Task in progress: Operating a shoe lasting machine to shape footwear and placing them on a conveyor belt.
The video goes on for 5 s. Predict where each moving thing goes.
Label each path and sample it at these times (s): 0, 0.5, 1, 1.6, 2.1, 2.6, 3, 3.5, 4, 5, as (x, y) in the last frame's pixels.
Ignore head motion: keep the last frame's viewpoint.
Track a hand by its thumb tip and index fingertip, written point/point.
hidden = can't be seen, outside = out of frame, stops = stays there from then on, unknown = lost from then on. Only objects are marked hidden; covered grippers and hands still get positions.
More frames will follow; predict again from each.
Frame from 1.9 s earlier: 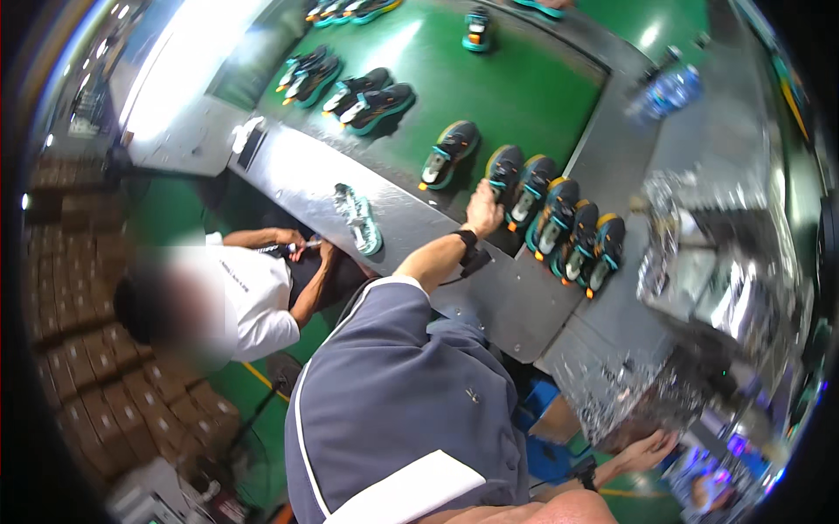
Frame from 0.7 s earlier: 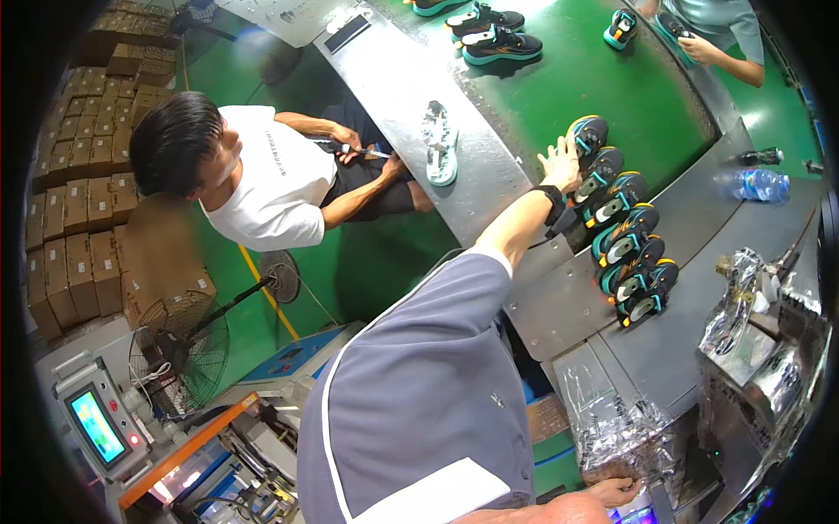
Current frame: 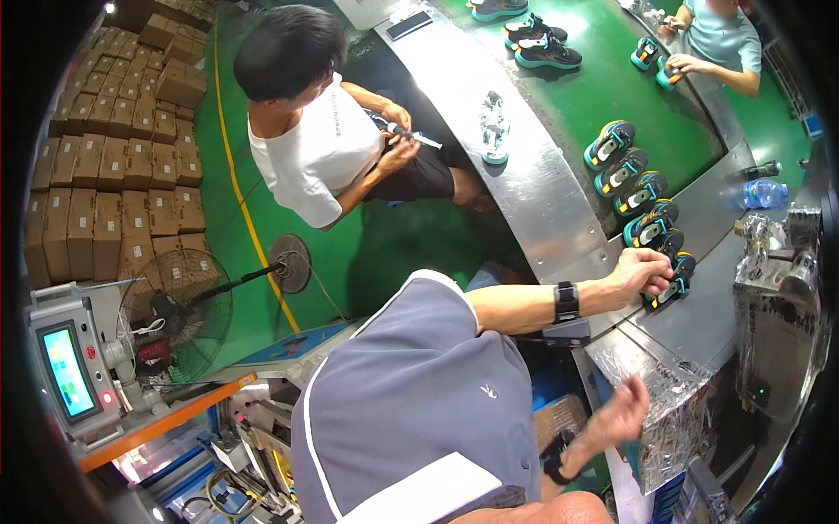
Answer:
black sneaker with teal sole: hidden hidden hidden hidden hidden outside (286, 481) (329, 496) (352, 495) (351, 510)
black sneaker with teal-yellow sole: hidden hidden hidden hidden (347, 511) (347, 511) (349, 503) (367, 515) (505, 513) (491, 440)
right hand: (628, 387)/(638, 378) (590, 346)/(589, 318) (678, 431)/(683, 432) (676, 417)/(683, 427) unknown

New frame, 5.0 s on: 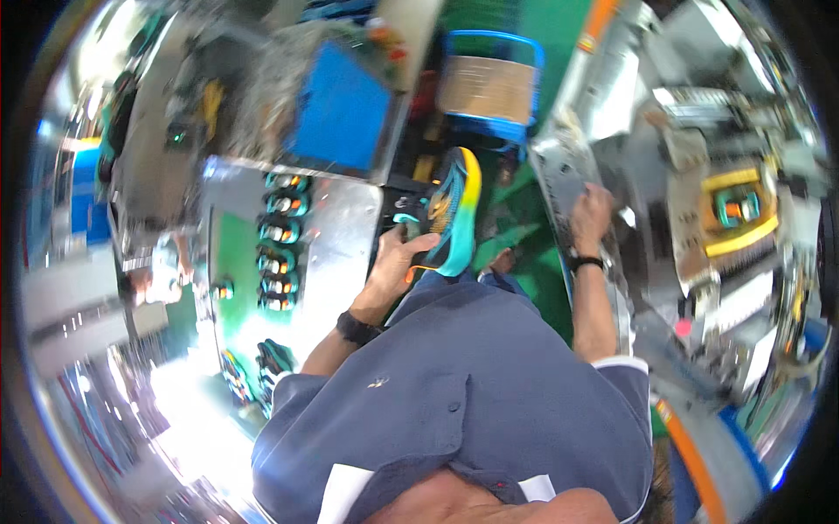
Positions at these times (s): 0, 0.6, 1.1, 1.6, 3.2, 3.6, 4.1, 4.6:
black sneaker with teal-yellow sole: (446, 216) (275, 264) (234, 231) hidden hidden hidden hidden (221, 232)
black sneaker with teal-yellow sole: hidden hidden (117, 131) (89, 119) (730, 367) (741, 225) (734, 201) (734, 201)
black sneaker with teal-yellow sole: hidden hidden hidden hidden (748, 219) (729, 191) (523, 118) (397, 232)
left hand: (434, 238)/(432, 222) (288, 266)/(291, 266) (240, 229)/(243, 238) (293, 224)/(293, 211) (732, 243)/(731, 206) (683, 169)/(678, 163) (485, 141)/(481, 129) (398, 242)/(402, 234)
right hand: (583, 194)/(587, 183) (274, 31)/(270, 19) (122, 118)/(113, 141) (87, 125)/(75, 113) (725, 383)/(731, 391) (752, 218)/(756, 230) (700, 188)/(702, 186) (584, 182)/(587, 173)

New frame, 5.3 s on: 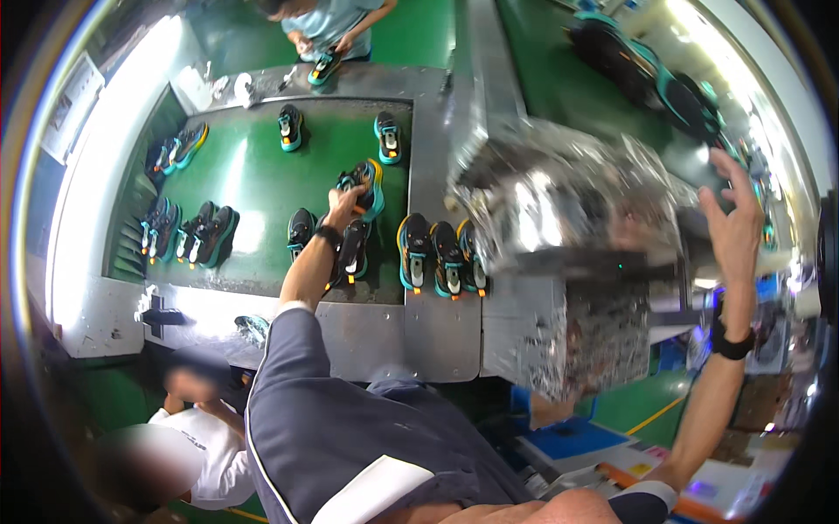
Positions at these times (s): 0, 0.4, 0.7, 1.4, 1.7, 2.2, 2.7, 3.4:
black sneaker with teal-yellow sole: (362, 190) (357, 138) stops
black sneaker with teal-yellow sole: (691, 107) (613, 60) (631, 80) outside outside outside outside outside
left hand: (360, 188)/(357, 194) (362, 164)/(350, 148) (388, 217)/(389, 207) (593, 511)/(591, 516) outside outside outside (540, 503)/(543, 492)
right hand: (708, 189)/(715, 150) (618, 59)/(603, 19) (613, 36)/(618, 2) outside outside outside outside outside

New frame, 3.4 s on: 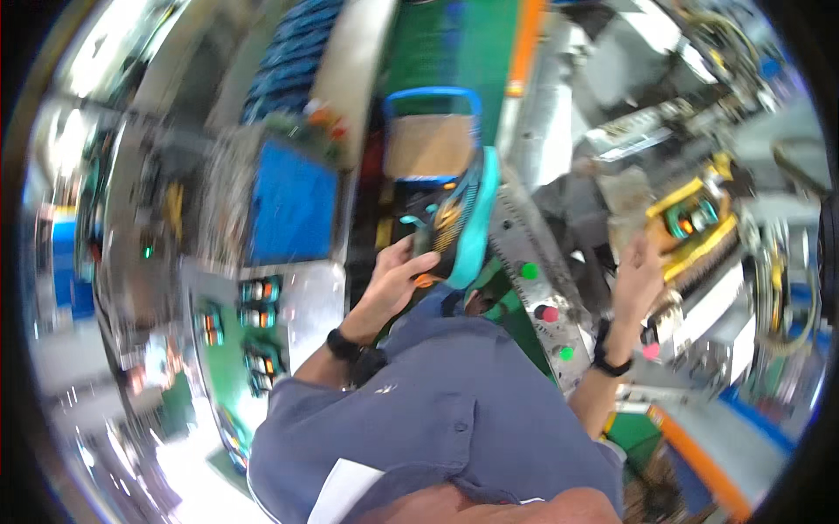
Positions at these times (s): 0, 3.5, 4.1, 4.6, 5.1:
black sneaker with teal sole: (455, 220) (259, 342) stops
black sneaker with teal sole: hidden (86, 271) (86, 271) (92, 255) (112, 304)
left hand: (432, 258)/(437, 237) (462, 495)/(510, 491) (284, 324)/(289, 294) (221, 308)/(221, 287) (158, 277)/(186, 244)

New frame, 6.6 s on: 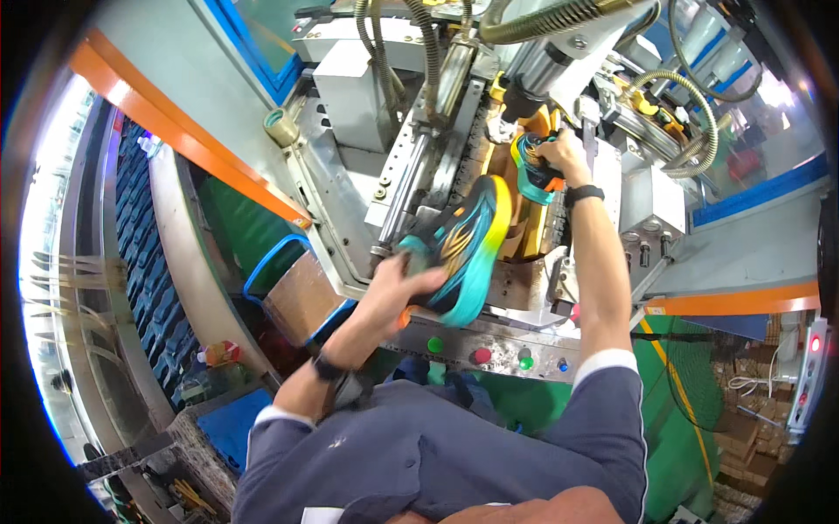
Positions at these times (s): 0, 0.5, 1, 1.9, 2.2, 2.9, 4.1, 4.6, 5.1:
black sneaker with teal-yellow sole: (461, 252) (345, 375) (367, 456) outside outside hidden hidden hidden hidden
black sneaker with teal-yellow sole: hidden hidden hidden hidden hidden hidden (541, 160) (487, 245) (317, 357)
black sneaker with teal sole: (537, 164) (512, 168) stops
black sneaker with teal-yellow sole: hidden hidden hidden (93, 439) (81, 408) outside (653, 266) (550, 165) (507, 159)
left hand: (442, 273)/(438, 253) (352, 400)/(345, 379) (373, 465)/(370, 457) outside outside outside/(261, 522) (563, 177)/(532, 158) (470, 260)/(468, 243) (321, 399)/(310, 375)
right hand: (541, 147)/(558, 143) (482, 218)/(486, 205) (426, 305)/(422, 298) (94, 441)/(85, 422) (82, 414)/(73, 394) outside (663, 280)/(678, 265) (561, 146)/(578, 144) (497, 166)/(512, 149)

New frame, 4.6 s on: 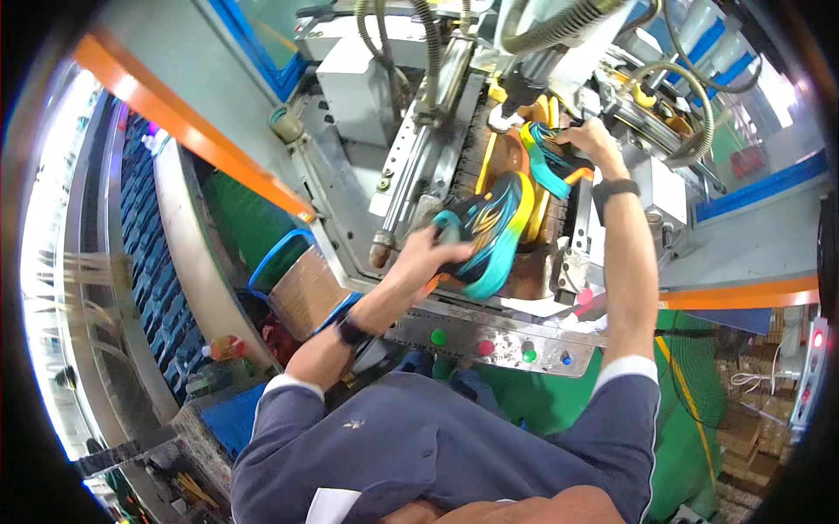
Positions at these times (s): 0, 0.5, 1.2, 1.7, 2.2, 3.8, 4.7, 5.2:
black sneaker with teal-yellow sole: (488, 236) (320, 349) (359, 474) outside outside hidden hidden hidden
black sneaker with teal sole: (504, 207) (504, 207) (504, 207) (504, 207) (504, 207) (504, 207) (523, 154) (405, 256)
black sneaker with teal-yellow sole: (551, 157) (507, 151) (509, 176) hidden hidden hidden hidden hidden
black sneaker with teal sole: hidden hidden hidden outside (135, 509) (255, 514) (627, 191) (522, 154)
left hand: (470, 251)/(469, 234) (324, 391)/(314, 367) (364, 484)/(361, 475) outside outside (263, 477)/(253, 442) (517, 155)/(507, 152) (365, 312)/(355, 273)
right hand: (560, 138)/(577, 136) (497, 158)/(512, 142) (429, 283)/(426, 274) (138, 490)/(130, 488) (127, 494)/(118, 491) (280, 508)/(250, 476) (639, 200)/(649, 194) (522, 137)/(540, 130)

